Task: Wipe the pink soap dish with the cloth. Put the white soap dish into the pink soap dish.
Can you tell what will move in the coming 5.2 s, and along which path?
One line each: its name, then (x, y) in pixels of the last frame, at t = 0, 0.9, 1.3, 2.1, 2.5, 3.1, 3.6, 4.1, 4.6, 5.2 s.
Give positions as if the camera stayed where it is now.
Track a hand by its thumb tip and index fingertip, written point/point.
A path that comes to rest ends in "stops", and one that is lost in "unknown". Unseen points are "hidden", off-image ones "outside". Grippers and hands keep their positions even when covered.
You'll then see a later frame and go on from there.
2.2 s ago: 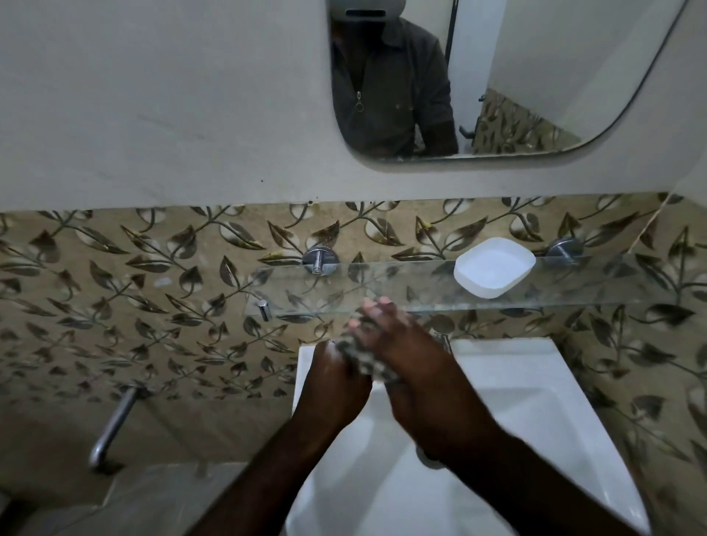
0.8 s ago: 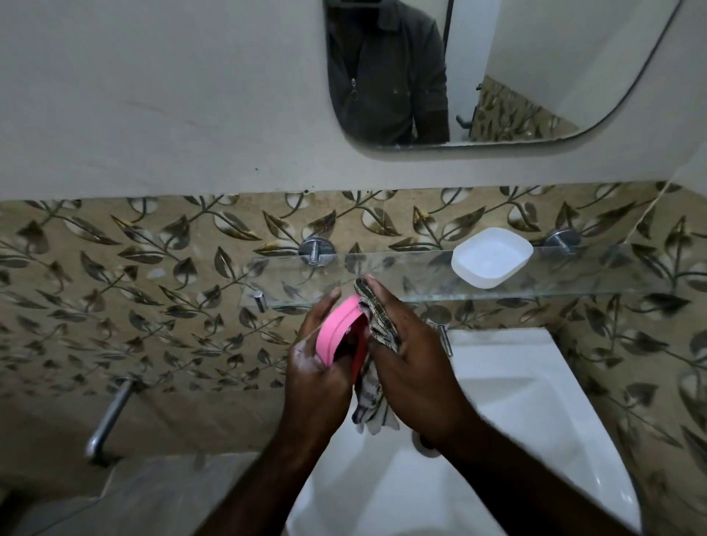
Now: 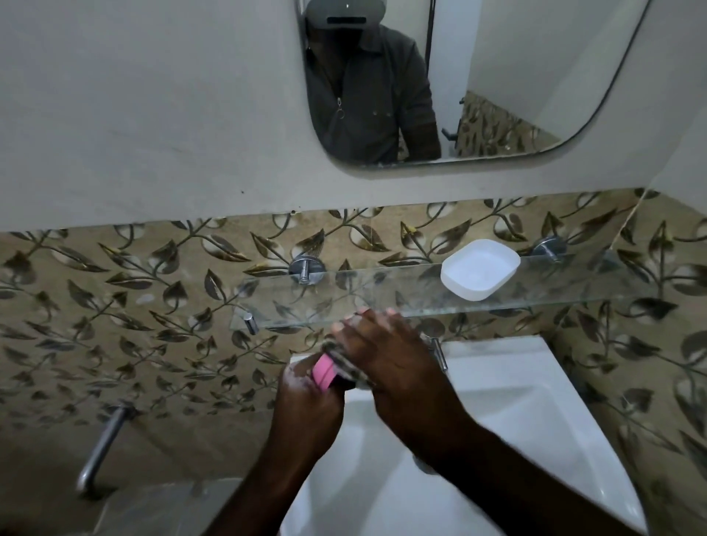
pink soap dish: (329, 368) (339, 356) (359, 343) (352, 375) (338, 345) (330, 326) (321, 308) (362, 302) (361, 304) (366, 316)
white soap dish lid with floral print: (479, 269) (479, 269) (479, 269) (479, 269) (479, 269) (479, 269) (479, 269) (479, 269) (420, 313) (448, 310)
checkered cloth: (347, 364) (369, 349) (402, 385) (350, 353) (388, 398) (383, 392) (407, 277) (410, 291) stops
left hand: (339, 366)/(356, 361) (338, 365)/(344, 357) (363, 364)/(352, 347) (351, 352)/(360, 357) (321, 345)/(323, 320) (320, 323)/(321, 325) (303, 299)/(319, 280) (312, 272)/(352, 268) (317, 276)/(367, 271) (320, 286)/(385, 282)
right hand: (379, 353)/(342, 322) (389, 349)/(353, 311) (393, 337)/(391, 305) (369, 358)/(346, 323) (390, 374)/(366, 317) (386, 392)/(350, 352) (410, 253)/(421, 224) (461, 281)/(445, 263) (417, 249)/(400, 253) (489, 202)/(466, 242)

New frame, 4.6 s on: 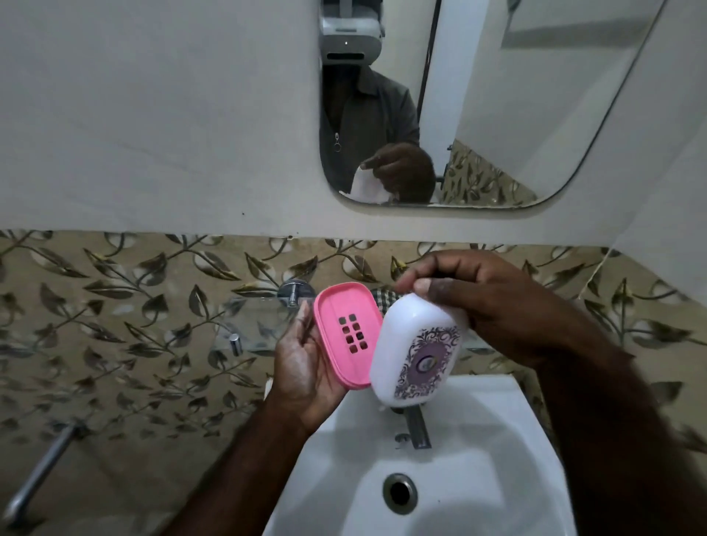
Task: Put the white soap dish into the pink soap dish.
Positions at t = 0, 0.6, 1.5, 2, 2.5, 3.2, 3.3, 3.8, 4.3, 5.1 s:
pink soap dish: (350, 334) (356, 346) (337, 336) (327, 336) (318, 335) (318, 347) (324, 348) (339, 352) (339, 345) (364, 358)
white soap dish lid with floral print: (416, 350) (437, 347) (466, 300) (468, 314) (468, 314) (468, 314) (468, 314) (468, 314) (467, 307) (398, 369)
checkered cloth: (384, 298) (384, 298) (384, 298) (381, 310) (334, 360) (342, 375) (351, 364) (392, 327) (416, 328) (416, 328)
left hand: (310, 302)/(358, 302) (313, 313)/(375, 313) (300, 304)/(351, 304) (295, 307)/(343, 304) (292, 299)/(337, 307) (288, 308)/(335, 319) (294, 312)/(347, 323) (299, 319)/(354, 322) (296, 311)/(353, 312) (348, 313)/(393, 323)
right hand: (414, 288)/(399, 291) (478, 250)/(457, 284) (451, 300)/(466, 326) (383, 317)/(391, 304) (359, 391)/(333, 371) (366, 404)/(335, 390) (365, 385)/(341, 376) (398, 313)/(399, 292) (460, 357)/(445, 317) (398, 307)/(390, 313)

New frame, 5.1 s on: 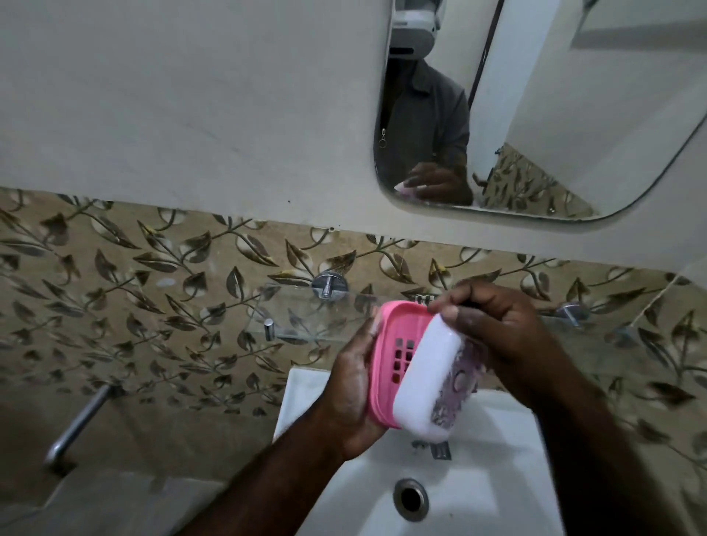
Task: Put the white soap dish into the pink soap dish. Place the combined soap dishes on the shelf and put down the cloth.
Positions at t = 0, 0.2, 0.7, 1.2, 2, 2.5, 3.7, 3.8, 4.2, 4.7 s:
pink soap dish: (395, 359) (390, 373) (383, 377) (353, 348) (362, 340) (366, 337) stops
white soap dish lid with floral print: (440, 378) (418, 370) (404, 367) (379, 336) (370, 300) (373, 306) stops
checkered cloth: (418, 298) (418, 298) (418, 298) (418, 298) (418, 298) (439, 339) (557, 464) (561, 430) (518, 404) (529, 413)
left hand: (386, 312)/(430, 327) (391, 323)/(430, 334) (383, 323)/(410, 327) (344, 298)/(391, 312) (360, 309)/(356, 289) (404, 355)/(412, 346) (525, 457)/(519, 432) (525, 418)/(527, 400) (506, 416)/(490, 392) (509, 453)/(501, 414)
right hand: (442, 313)/(433, 317) (427, 285)/(422, 307) (377, 340)/(407, 295) (350, 360)/(394, 287) (351, 329)/(362, 290) (423, 329)/(440, 314) (564, 465)/(560, 450) (563, 439)/(560, 425) (507, 420)/(520, 400) (499, 425)/(509, 424)

